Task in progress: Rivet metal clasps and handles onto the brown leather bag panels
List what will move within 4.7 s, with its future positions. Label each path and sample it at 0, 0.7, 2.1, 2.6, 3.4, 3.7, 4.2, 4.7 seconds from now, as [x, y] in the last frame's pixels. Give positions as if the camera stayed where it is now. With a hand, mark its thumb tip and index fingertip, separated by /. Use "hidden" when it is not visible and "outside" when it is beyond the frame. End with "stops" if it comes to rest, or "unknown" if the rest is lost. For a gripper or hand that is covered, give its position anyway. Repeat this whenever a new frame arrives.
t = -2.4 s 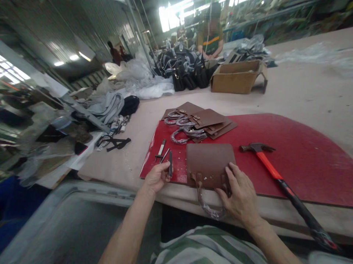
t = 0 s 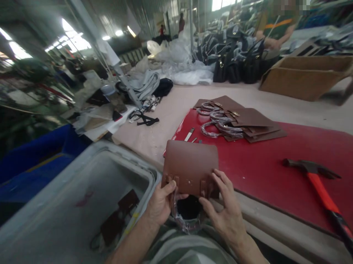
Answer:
brown leather bag panel with handle: [191, 169] [145, 174] hidden hidden hidden hidden hidden hidden
brown leather bag panel with handle: [251, 119] [251, 119] [253, 119] [251, 128] [235, 166] [235, 167] [236, 168] [239, 169]
left hand: [177, 182]/[174, 175] [136, 193]/[133, 187] [224, 125]/[224, 123] [243, 150]/[243, 149] [247, 219]/[259, 217] [249, 224]/[259, 223] [194, 149]/[194, 149] [186, 138]/[182, 141]
right hand: [204, 195]/[211, 174] [235, 171]/[239, 165] [262, 174]/[265, 167] [266, 173]/[269, 165] [240, 189]/[244, 170] [236, 187]/[242, 168] [235, 185]/[242, 167] [235, 184]/[241, 167]

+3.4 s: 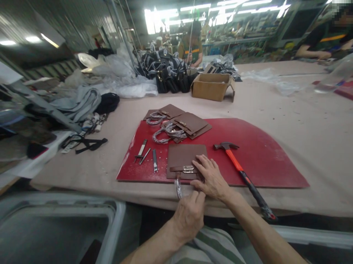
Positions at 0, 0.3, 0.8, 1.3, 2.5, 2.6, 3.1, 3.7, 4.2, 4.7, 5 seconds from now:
wide two-prong metal punch: [142, 150] [142, 150] [142, 150] [143, 148] [155, 158] [156, 159] [156, 162] [159, 169] [157, 171] [155, 176] [155, 175]
left hand: [201, 203]/[208, 197] [203, 207]/[208, 202] [148, 159]/[149, 160] [140, 150]/[138, 154] [164, 163]/[165, 160] [164, 164]/[165, 161] [164, 165]/[166, 162] [167, 171]/[169, 166] [165, 172]/[167, 168] stops
right hand: [193, 180]/[192, 162] [190, 180]/[191, 161] [190, 177]/[191, 161] [189, 177]/[190, 161] [186, 180]/[191, 161] stops

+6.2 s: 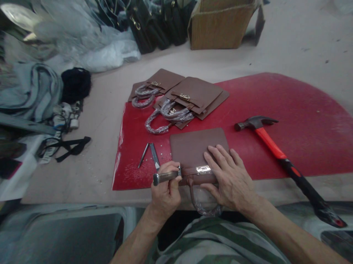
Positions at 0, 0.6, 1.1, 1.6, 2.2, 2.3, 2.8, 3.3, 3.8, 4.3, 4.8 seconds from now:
wide two-prong metal punch: [167, 176] [170, 172] [170, 174] [164, 166] [161, 165] [161, 165] [163, 165] [167, 162] [171, 163] [168, 168] [168, 168]
left hand: [176, 175]/[181, 172] [178, 174]/[183, 171] [178, 174]/[182, 171] [174, 170]/[178, 168] [172, 170]/[175, 166] [172, 169]/[176, 165] [174, 170]/[177, 166] [176, 168]/[179, 166] [179, 170]/[182, 168] stops

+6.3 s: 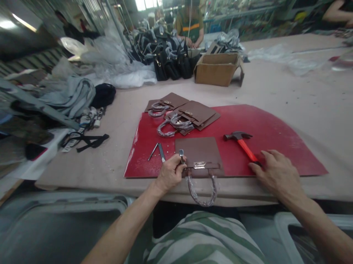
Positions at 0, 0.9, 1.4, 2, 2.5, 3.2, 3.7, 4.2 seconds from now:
claw hammer with orange and black handle: [257, 161] [242, 164] [255, 163] [260, 167] stops
wide two-prong metal punch: [182, 158] [184, 160] [182, 158] [179, 162] [163, 159] [179, 156] [203, 168] [205, 169]
left hand: [182, 165]/[187, 161] [183, 164]/[188, 162] [183, 164]/[187, 162] [183, 165]/[185, 162] [175, 163]/[176, 160] [192, 161]/[192, 158] [210, 167]/[213, 163] [212, 169]/[214, 164]
right hand: [251, 160]/[256, 154] [236, 166]/[247, 178] [249, 164]/[258, 175] [219, 174]/[219, 156] [219, 173]/[215, 156] [211, 181]/[215, 157] [210, 181]/[215, 157] unknown

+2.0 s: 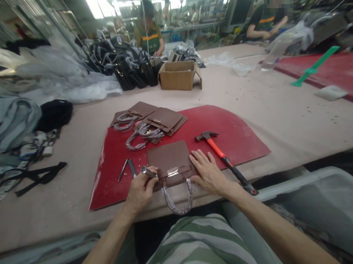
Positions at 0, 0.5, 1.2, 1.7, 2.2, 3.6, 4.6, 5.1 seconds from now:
claw hammer with orange and black handle: [225, 159] [225, 159] [225, 159] [225, 159] [225, 159] [225, 159] [227, 160] [266, 155]
wide two-prong metal punch: [150, 174] [139, 168] [160, 153] [183, 156] [188, 157] [193, 153] [188, 160] [189, 162]
left hand: [154, 176]/[156, 173] [146, 176]/[147, 173] [162, 170]/[162, 166] [181, 171]/[182, 167] [183, 172]/[184, 168] [184, 168]/[187, 164] [185, 167]/[188, 163] [187, 168]/[190, 165]
right hand: [193, 175]/[190, 157] [192, 174]/[187, 158] [185, 184]/[186, 159] [184, 185]/[186, 159] unknown

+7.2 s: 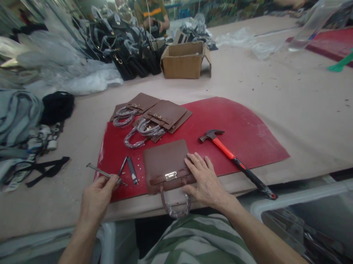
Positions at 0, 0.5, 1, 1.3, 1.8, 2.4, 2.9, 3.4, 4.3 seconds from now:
wide two-prong metal punch: hidden [102, 172] [94, 187] [94, 187] [94, 187] [94, 187] [94, 187] hidden hidden
right hand: [183, 188]/[185, 160] [182, 185]/[185, 160] [183, 183]/[184, 159] [182, 184]/[184, 166] [179, 176]/[180, 176] [190, 178]/[185, 186] [190, 176]/[183, 174] [176, 184]/[171, 168] [176, 184]/[171, 167]

